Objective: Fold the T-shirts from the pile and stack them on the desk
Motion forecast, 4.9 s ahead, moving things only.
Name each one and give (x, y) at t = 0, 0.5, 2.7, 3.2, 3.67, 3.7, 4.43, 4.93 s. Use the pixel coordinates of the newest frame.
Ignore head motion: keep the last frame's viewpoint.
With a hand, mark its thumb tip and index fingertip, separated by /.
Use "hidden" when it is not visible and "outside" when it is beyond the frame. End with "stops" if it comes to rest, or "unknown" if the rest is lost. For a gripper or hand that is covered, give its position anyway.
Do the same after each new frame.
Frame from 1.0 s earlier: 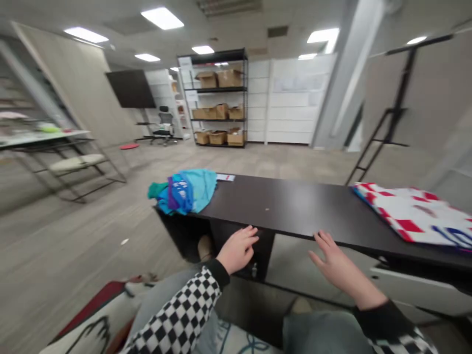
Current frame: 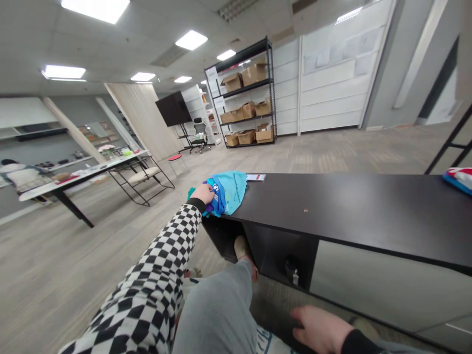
royal blue printed T-shirt: (217, 196) (227, 159) (295, 311) (285, 299) (289, 289) (290, 288) (288, 295) (277, 308)
left hand: (215, 190)/(213, 189) (220, 124)/(220, 128) (284, 298)/(296, 289) (266, 266)/(270, 264) (256, 263)/(256, 257) (256, 263)/(256, 257) (261, 261)/(268, 260) (272, 266)/(284, 260)
right hand: (298, 335)/(292, 328) (297, 326)/(294, 324) (281, 308)/(271, 295) (285, 296)/(283, 289) (338, 253)/(333, 258) (341, 252)/(334, 256) (318, 261)/(314, 251) (288, 353)/(272, 312)

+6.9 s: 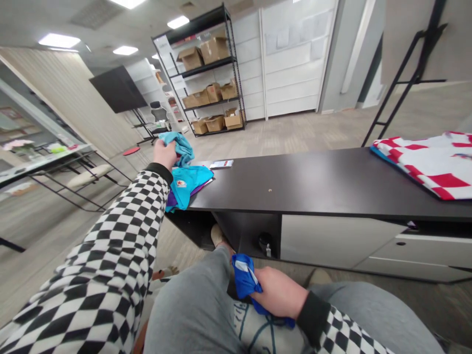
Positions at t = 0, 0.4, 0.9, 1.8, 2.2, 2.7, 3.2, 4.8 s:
royal blue printed T-shirt: (246, 277) (246, 283) (251, 270) (249, 265) (264, 269) (257, 265) (249, 272) (304, 194)
pale aqua T-shirt: (179, 148) (195, 172) (196, 177) stops
left hand: (176, 144)/(177, 147) (193, 184)/(189, 188) (242, 211)/(237, 216) (231, 240)/(234, 257) (270, 291)/(265, 249) (246, 262)/(254, 252) (234, 252)/(245, 244) (251, 155)/(249, 152)
right hand: (252, 291)/(253, 295) (252, 295)/(255, 299) (249, 271)/(252, 277) (255, 250)/(261, 267) (258, 251)/(252, 250) (249, 275)/(246, 245) (260, 270)/(265, 266) (343, 149)/(343, 151)

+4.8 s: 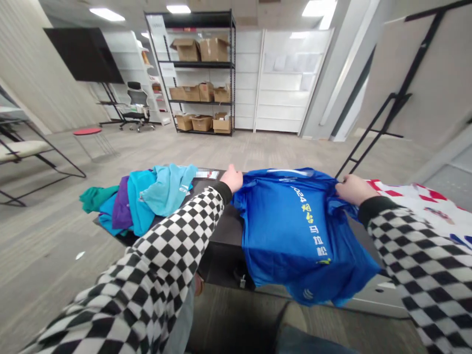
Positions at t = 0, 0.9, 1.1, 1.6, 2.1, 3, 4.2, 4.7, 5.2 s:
royal blue printed T-shirt: (296, 228) (282, 230) (278, 229) (268, 232) stops
left hand: (245, 174)/(241, 169) (220, 196)/(225, 193) (214, 184)/(215, 188) (219, 178)/(209, 174) (215, 179)/(214, 177) (219, 186)/(217, 188) (217, 187)/(205, 170) (220, 185)/(210, 168) (216, 185)/(204, 174)
right hand: (339, 186)/(337, 188) (352, 203)/(346, 204) (313, 199)/(310, 195) (286, 201)/(284, 194) (287, 201)/(284, 194) stops

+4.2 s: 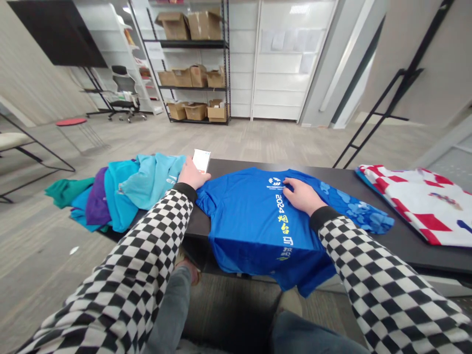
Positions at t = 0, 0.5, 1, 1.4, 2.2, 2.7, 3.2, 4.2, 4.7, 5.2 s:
royal blue printed T-shirt: (261, 221) (261, 221) (261, 221) (261, 221) (264, 222) (264, 227) (261, 223) (269, 224) (273, 221) (280, 214)
left hand: (210, 177)/(195, 160) (212, 175)/(200, 156) (208, 175)/(195, 164) (210, 176)/(198, 169) (214, 198)/(221, 191) (199, 199)/(191, 213) (224, 206)/(219, 209) (263, 180)/(256, 171) (269, 179)/(258, 168) (271, 173)/(261, 163)
right hand: (285, 188)/(282, 182) (286, 189)/(283, 182) (286, 189)/(283, 183) (286, 188)/(282, 183) (286, 188)/(282, 183) (286, 188)/(282, 183) (285, 187)/(281, 184) (288, 181)/(289, 175) (286, 183)/(293, 173) (288, 177)/(295, 168)

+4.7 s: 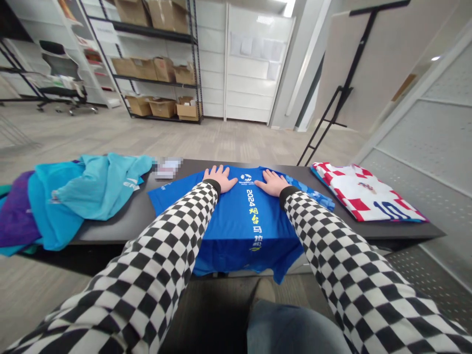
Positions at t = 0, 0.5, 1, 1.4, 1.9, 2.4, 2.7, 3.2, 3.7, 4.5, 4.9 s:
royal blue printed T-shirt: (242, 218) (247, 210) (247, 210) (247, 210) (248, 212) (249, 215) (245, 211) (248, 213) (241, 213) stops
left hand: (239, 178)/(229, 168) (242, 172)/(232, 163) (241, 173)/(231, 162) (245, 181)/(243, 170) (254, 193)/(246, 180) (253, 194)/(245, 180) (232, 179)/(229, 172) (179, 198)/(185, 188) (184, 191)/(175, 195) (218, 223)/(220, 206) (219, 222)/(220, 205)
right hand: (255, 181)/(262, 172) (257, 176)/(264, 168) (253, 169)/(259, 164) (259, 168)/(260, 170) (294, 169)/(290, 171) (298, 183)/(297, 176) (297, 184)/(296, 176) (297, 185)/(296, 177) (292, 184)/(292, 175) (294, 217)/(292, 217) (344, 240)/(342, 242)

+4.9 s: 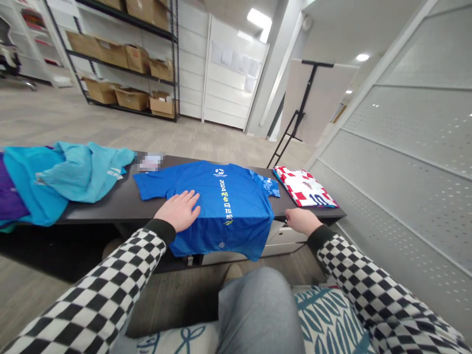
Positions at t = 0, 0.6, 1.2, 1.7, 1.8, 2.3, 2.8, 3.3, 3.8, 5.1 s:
left hand: (198, 207)/(198, 195) (199, 206)/(198, 195) (187, 208)/(188, 196) (190, 209)/(189, 196) (194, 210)/(194, 197) (226, 199)/(223, 191) (228, 206)/(228, 193) (161, 198)/(163, 190) (165, 194)/(163, 191) (209, 176)/(200, 168)
right hand: (287, 219)/(287, 220) (288, 217)/(285, 213) (280, 222)/(272, 202) (271, 199)/(269, 192) (272, 196)/(270, 191) (272, 192)/(271, 187) (274, 192)/(271, 188) (277, 192)/(275, 190) (274, 195)/(273, 196) (240, 179)/(245, 173)

